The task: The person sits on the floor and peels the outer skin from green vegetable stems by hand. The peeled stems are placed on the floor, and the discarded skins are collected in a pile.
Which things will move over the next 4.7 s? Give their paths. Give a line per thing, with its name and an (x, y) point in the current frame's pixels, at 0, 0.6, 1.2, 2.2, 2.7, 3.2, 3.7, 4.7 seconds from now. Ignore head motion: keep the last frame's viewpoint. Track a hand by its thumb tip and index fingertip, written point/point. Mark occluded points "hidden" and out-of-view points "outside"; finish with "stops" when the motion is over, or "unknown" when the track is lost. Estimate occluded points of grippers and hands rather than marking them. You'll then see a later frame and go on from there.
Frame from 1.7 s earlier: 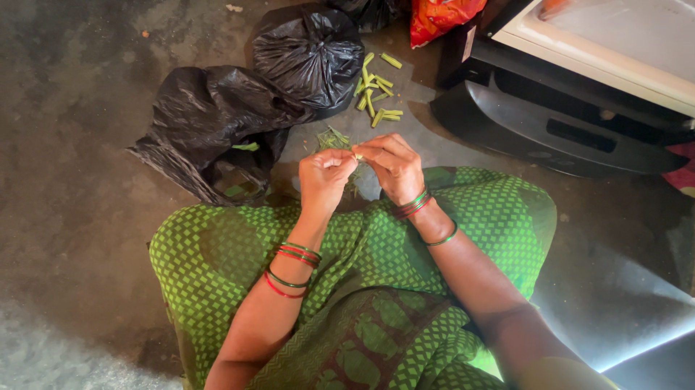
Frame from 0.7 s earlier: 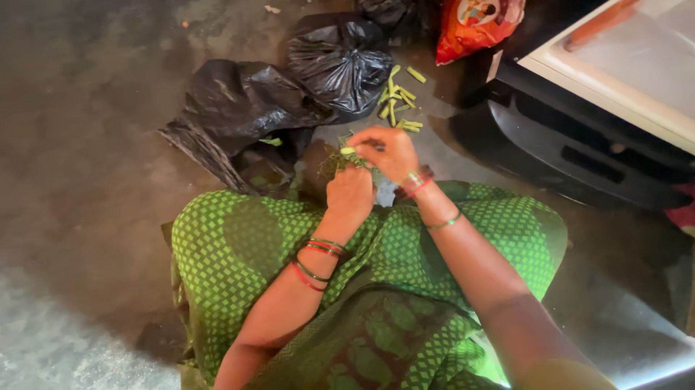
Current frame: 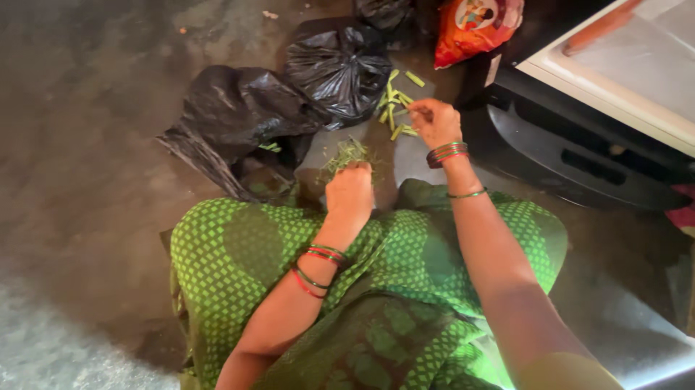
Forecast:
green vegetable stem piece: (396, 132) (397, 134) (392, 159) hidden hidden (338, 144) (392, 154) (397, 156)
left hand: (363, 181)/(365, 176) (382, 173)/(381, 167) (383, 162)/(382, 155) (327, 130)/(328, 121) (322, 131)/(323, 122) (327, 131)/(328, 123) (377, 153)/(377, 144) (385, 161)/(387, 160)
right hand: (415, 114)/(412, 109) (398, 138)/(398, 128) (394, 164)/(392, 152) (383, 142)/(381, 136) (340, 141)/(337, 140) (345, 150)/(345, 137) (394, 165)/(392, 143) (398, 159)/(397, 147)

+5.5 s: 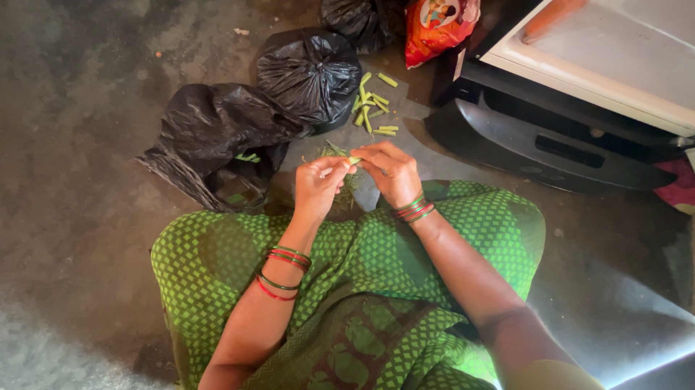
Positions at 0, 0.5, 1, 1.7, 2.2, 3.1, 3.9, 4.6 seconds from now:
green vegetable stem piece: (354, 160) (350, 163) (357, 157) (387, 132) (368, 147) (359, 158) (371, 143) (355, 158)
right hand: (360, 165)/(355, 151) (362, 166)/(353, 154) (361, 164)/(359, 151) (392, 134)/(386, 123) (368, 156)/(363, 143) (359, 164)/(354, 152) (373, 150)/(366, 136) (357, 163)/(355, 150)

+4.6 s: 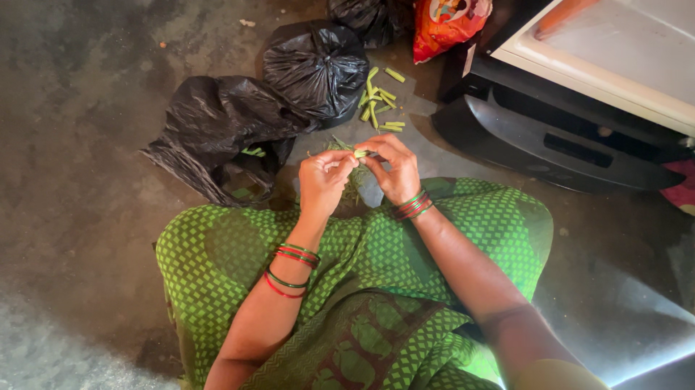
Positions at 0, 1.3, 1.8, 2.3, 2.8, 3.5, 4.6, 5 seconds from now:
green vegetable stem piece: (359, 154) (379, 139) (365, 155) (359, 162) (376, 136) (281, 154) hidden hidden
green vegetable stem piece: (391, 128) (391, 128) (391, 128) (391, 128) hidden hidden (382, 129) (368, 150)
left hand: (353, 157)/(355, 156) (355, 156)/(354, 158) (358, 160)/(360, 158) (354, 163)/(353, 163) (353, 161)/(353, 159) (351, 190)/(347, 186) (360, 184)/(346, 180) (347, 154)/(348, 150)
right hand: (362, 159)/(359, 146) (383, 146)/(374, 129) (365, 162)/(363, 148) (363, 167)/(358, 154) (379, 143)/(379, 129) (283, 152)/(279, 145) (385, 127)/(386, 124) (372, 161)/(368, 145)

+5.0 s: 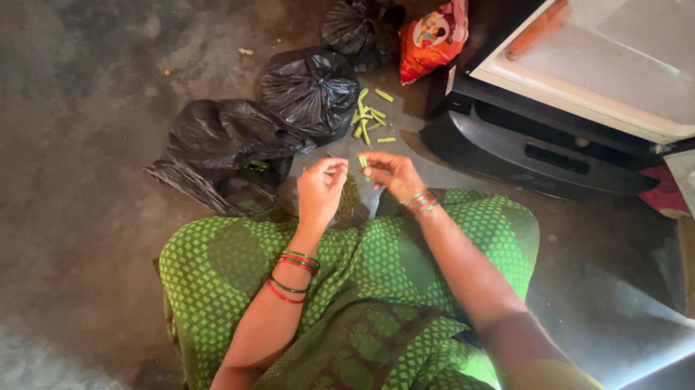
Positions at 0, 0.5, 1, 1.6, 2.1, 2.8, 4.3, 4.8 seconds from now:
green vegetable stem piece: (364, 164) (363, 170) (360, 174) (362, 170) (371, 160) (393, 142) hidden hidden
left hand: (344, 168)/(345, 164) (356, 176)/(359, 177) (353, 179)/(356, 179) (353, 175)/(357, 177) (356, 175)/(359, 176) (349, 177)/(350, 176) (279, 163)/(251, 148) (282, 156)/(259, 141)
right hand: (368, 174)/(363, 160) (366, 173)/(364, 164) (366, 174)/(362, 166) (365, 179)/(358, 167) (383, 158)/(373, 151) (405, 140)/(398, 131) (372, 167)/(368, 153) (403, 134)/(401, 127)

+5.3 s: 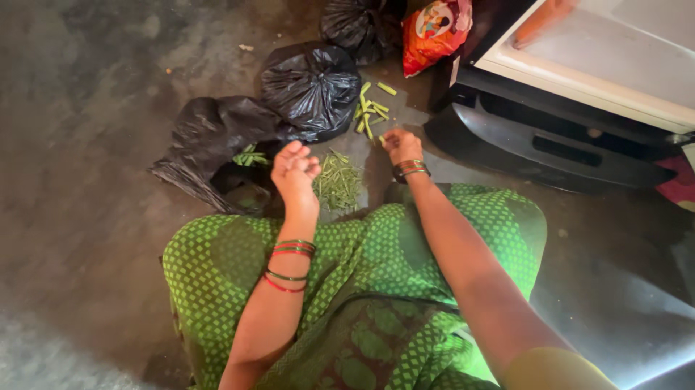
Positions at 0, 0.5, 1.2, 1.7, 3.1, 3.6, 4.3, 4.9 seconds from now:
green vegetable stem piece: (382, 140) (369, 154) (367, 153) (360, 161) (379, 139) (313, 149) hidden hidden
left hand: (304, 160)/(299, 144) (349, 163)/(350, 156) (360, 164)/(358, 159) (358, 167)/(360, 167) (354, 171)/(352, 171) (319, 161)/(327, 156) (326, 168)/(332, 161) (340, 169)/(346, 162)
right hand: (382, 143)/(383, 137) (376, 157)/(365, 150) (366, 164)/(366, 156) (364, 168)/(363, 159) (389, 141)/(381, 136) (369, 155)/(365, 142) (401, 132)/(399, 125) (369, 136)/(373, 130)

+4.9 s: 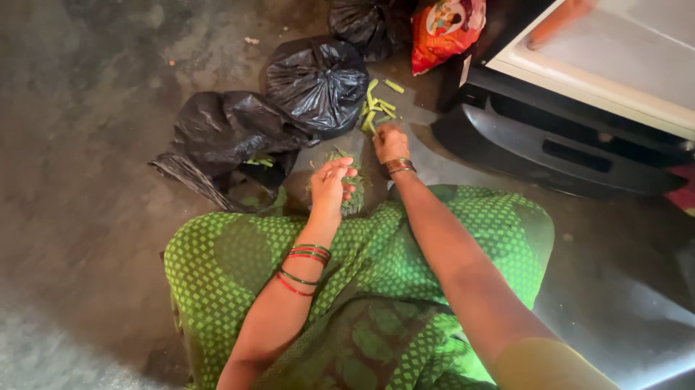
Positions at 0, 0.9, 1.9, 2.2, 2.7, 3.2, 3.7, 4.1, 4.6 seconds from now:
green vegetable stem piece: (372, 128) (372, 165) (365, 167) (371, 170) (379, 175) (378, 182) (376, 179) (392, 161) (390, 158)
left hand: (344, 169)/(350, 162) (349, 160)/(357, 157) (346, 161)/(356, 158) (354, 165)/(365, 163) (368, 167)/(365, 157) (368, 166)/(363, 165) (365, 166)/(364, 166) (365, 163)/(360, 164) (371, 168)/(366, 164)
right hand: (374, 136)/(378, 130) (383, 168)/(378, 162) (387, 172)/(383, 154) (374, 176)/(370, 165) (380, 169)/(369, 167) (377, 174)/(366, 170) (378, 168)/(367, 166) (395, 153)/(386, 151) (390, 162)/(385, 154)

